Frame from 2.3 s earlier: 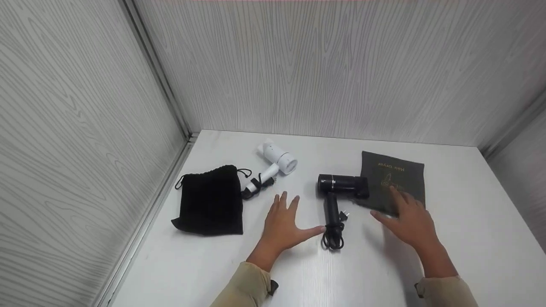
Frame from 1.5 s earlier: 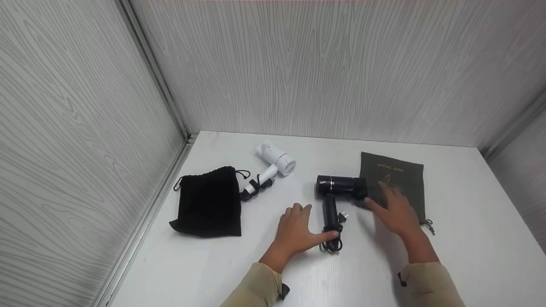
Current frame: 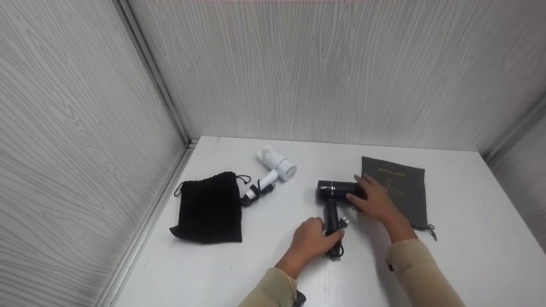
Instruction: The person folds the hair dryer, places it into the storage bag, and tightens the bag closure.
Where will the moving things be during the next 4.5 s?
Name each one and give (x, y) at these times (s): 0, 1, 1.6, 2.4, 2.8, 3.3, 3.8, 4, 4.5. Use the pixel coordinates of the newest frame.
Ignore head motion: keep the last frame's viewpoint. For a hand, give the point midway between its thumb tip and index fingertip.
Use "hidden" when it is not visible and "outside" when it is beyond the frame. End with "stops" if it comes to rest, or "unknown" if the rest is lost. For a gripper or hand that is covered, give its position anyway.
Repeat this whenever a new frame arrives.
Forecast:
black folding hair dryer: (338, 194) (338, 194) (340, 195) (355, 209) (355, 217) (354, 215) (354, 212) (353, 208) (348, 208)
left hand: (331, 228) (335, 225) (330, 225) (320, 223) (319, 223) (317, 215) (322, 208) (323, 203) (322, 201)
right hand: (348, 181) (345, 182) (349, 186) (362, 206) (360, 218) (357, 214) (357, 210) (355, 206) (350, 205)

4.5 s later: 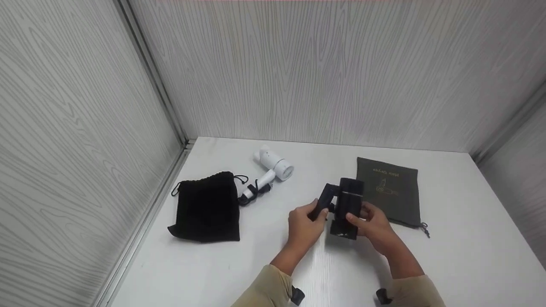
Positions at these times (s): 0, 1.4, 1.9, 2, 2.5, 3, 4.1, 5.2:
black folding hair dryer: (344, 206) (342, 204) (336, 209) (335, 210) (335, 213) (341, 220) (356, 230) (352, 230)
grey drawstring bag with gold print: (388, 190) (388, 190) (388, 190) (388, 190) (386, 187) (384, 187) (375, 189) (368, 192)
left hand: (319, 199) (322, 201) (316, 203) (314, 203) (316, 205) (322, 210) (339, 216) (338, 210)
right hand: (345, 203) (345, 207) (376, 194) (382, 200) (383, 212) (380, 206) (370, 197) (355, 204)

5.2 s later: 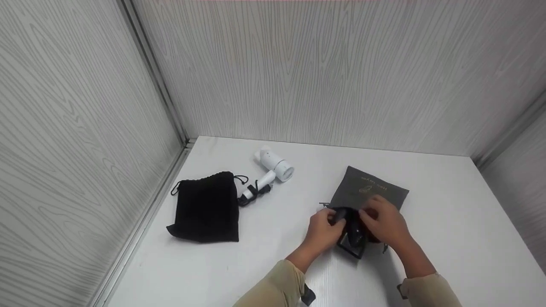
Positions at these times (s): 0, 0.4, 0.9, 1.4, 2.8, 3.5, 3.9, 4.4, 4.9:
black folding hair dryer: (352, 233) (351, 233) (352, 234) (351, 234) (348, 232) (346, 229) stops
grey drawstring bag with gold print: (369, 195) (370, 195) (369, 196) (370, 195) (368, 197) (365, 194) (362, 194) (357, 198) (355, 200)
left hand: (338, 212) (338, 213) (339, 213) (337, 212) (336, 210) (330, 205) (322, 205) (318, 204) (319, 201)
right hand: (356, 207) (355, 208) (354, 209) (349, 211) (352, 205) (347, 209) (346, 209) (346, 214) (346, 220)

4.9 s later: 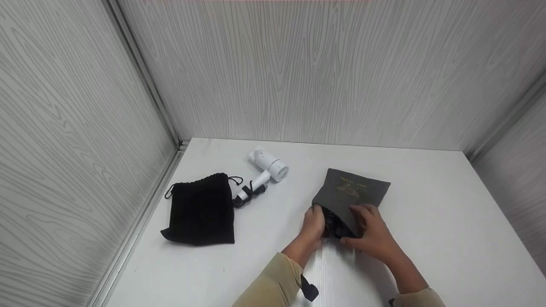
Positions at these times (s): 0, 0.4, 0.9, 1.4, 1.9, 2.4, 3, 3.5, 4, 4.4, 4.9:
black folding hair dryer: (337, 228) (334, 226) (334, 219) (337, 213) hidden hidden hidden hidden hidden hidden hidden
left hand: (314, 200) (318, 201) (324, 201) (327, 196) (326, 197) (323, 199) (326, 205) (322, 207) stops
right hand: (342, 219) (342, 218) (345, 213) (349, 206) (346, 205) (348, 202) (353, 200) (352, 207) (351, 210) (351, 209) (354, 206)

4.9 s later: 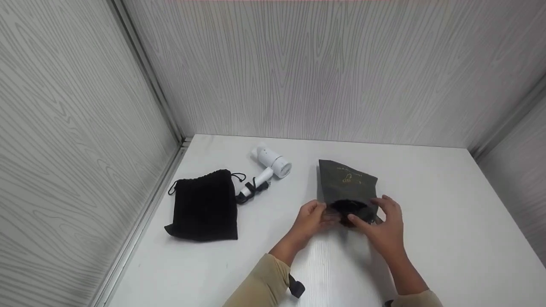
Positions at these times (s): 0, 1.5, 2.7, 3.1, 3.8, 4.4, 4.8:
grey drawstring bag with gold print: (346, 188) (349, 189) (350, 194) (351, 195) (347, 202) (340, 196) (336, 188)
left hand: (324, 203) (308, 190) (312, 183) (306, 186) (298, 189) (292, 184) (292, 184)
right hand: (357, 203) (378, 201) (385, 195) (389, 195) (385, 199) (382, 205) (381, 206)

